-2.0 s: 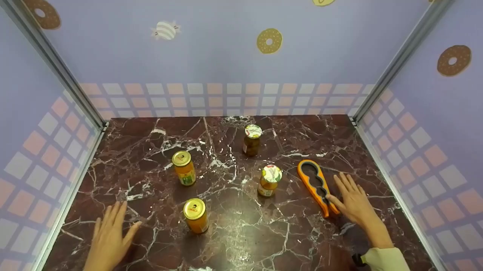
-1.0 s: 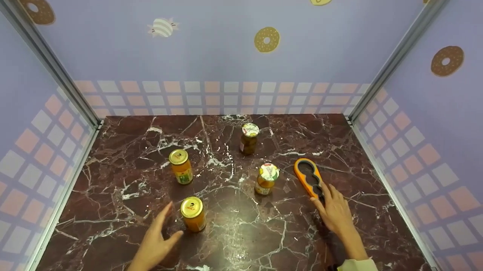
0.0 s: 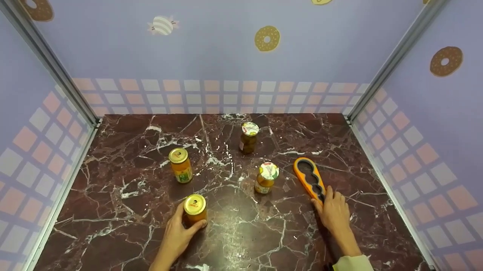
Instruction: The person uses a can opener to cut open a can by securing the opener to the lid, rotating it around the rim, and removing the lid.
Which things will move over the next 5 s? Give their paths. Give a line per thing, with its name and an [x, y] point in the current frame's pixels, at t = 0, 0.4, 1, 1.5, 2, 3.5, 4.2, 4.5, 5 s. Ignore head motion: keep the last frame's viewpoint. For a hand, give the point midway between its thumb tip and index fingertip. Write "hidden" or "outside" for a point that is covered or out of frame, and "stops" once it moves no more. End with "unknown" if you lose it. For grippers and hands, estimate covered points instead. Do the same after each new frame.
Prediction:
glass jar of orange fruit: [196, 214] [204, 214] [210, 215] [217, 216] [223, 219] [238, 227] [249, 232] stops
gold metal jar lid: [195, 204] [203, 205] [210, 206] [217, 207] [224, 210] [241, 217] [253, 221] stops
orange and gray jar opener: [310, 181] [310, 180] [310, 179] [310, 179] [308, 178] [276, 184] [253, 210] [253, 217] [252, 221]
left hand: [196, 207] [204, 206] [211, 207] [216, 209] [223, 210] [239, 219] [249, 225] [252, 225] [254, 225]
right hand: [318, 190] [316, 191] [315, 192] [315, 193] [314, 188] [285, 196] [271, 215] [271, 220] [269, 222]

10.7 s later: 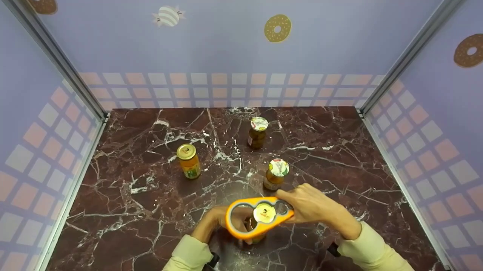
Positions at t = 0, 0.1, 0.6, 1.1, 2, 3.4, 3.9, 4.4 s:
glass jar of orange fruit: [256, 230] [256, 231] [257, 230] [252, 229] [224, 226] [156, 184] [156, 159] [161, 143]
gold metal jar lid: [264, 213] [266, 211] [275, 198] [275, 200] [271, 206] stops
orange and gray jar opener: [259, 216] [261, 214] [269, 199] [269, 201] [265, 206] stops
left hand: [258, 230] [258, 229] [257, 230] [253, 228] [229, 220] [159, 176] [156, 152] [162, 138]
right hand: [277, 210] [280, 207] [287, 197] [287, 199] [281, 204] [284, 205] stops

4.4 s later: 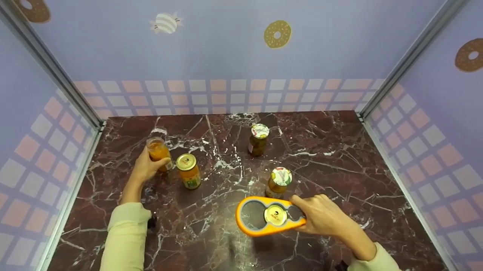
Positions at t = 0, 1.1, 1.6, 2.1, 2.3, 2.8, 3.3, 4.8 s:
glass jar of orange fruit: [159, 154] [164, 140] stops
gold metal jar lid: [275, 215] [278, 216] [278, 215] [277, 214] [277, 215] [276, 215] [275, 215] [273, 227]
orange and gray jar opener: [269, 215] [272, 216] [272, 215] [271, 215] [271, 215] [270, 215] [269, 215] [266, 228]
left hand: [160, 148] [164, 136] [157, 135] [142, 151] [139, 155] [149, 167] [181, 187] [261, 221]
right hand: [290, 214] [292, 215] [292, 214] [292, 214] [292, 214] [291, 214] [290, 214] [287, 225]

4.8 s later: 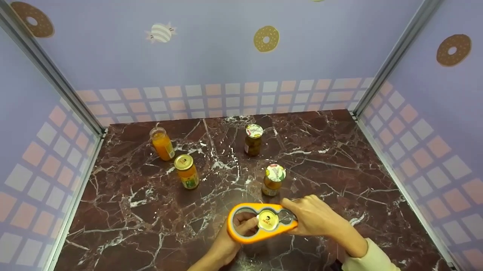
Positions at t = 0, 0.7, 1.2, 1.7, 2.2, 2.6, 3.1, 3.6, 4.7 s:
gold metal jar lid: [267, 220] [268, 222] [267, 225] [261, 229] [229, 233] [202, 231] [166, 210] [151, 183] [162, 171]
left hand: [255, 214] [259, 219] [259, 220] [252, 225] [223, 229] [193, 226] [156, 207] [146, 182] [157, 172]

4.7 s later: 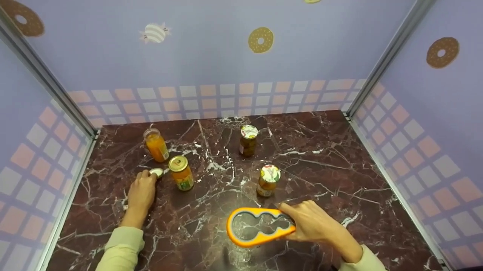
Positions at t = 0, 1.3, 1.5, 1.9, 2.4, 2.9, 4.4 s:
orange and gray jar opener: [260, 226] [261, 224] [261, 224] [262, 224] [263, 223] [264, 223] [267, 219]
glass jar of orange fruit with gold lid: [181, 174] [181, 174] [181, 174] [181, 174] [181, 174] [181, 174] [194, 185]
left hand: [151, 174] [156, 171] [155, 168] [158, 166] [176, 166] [182, 165] [195, 175]

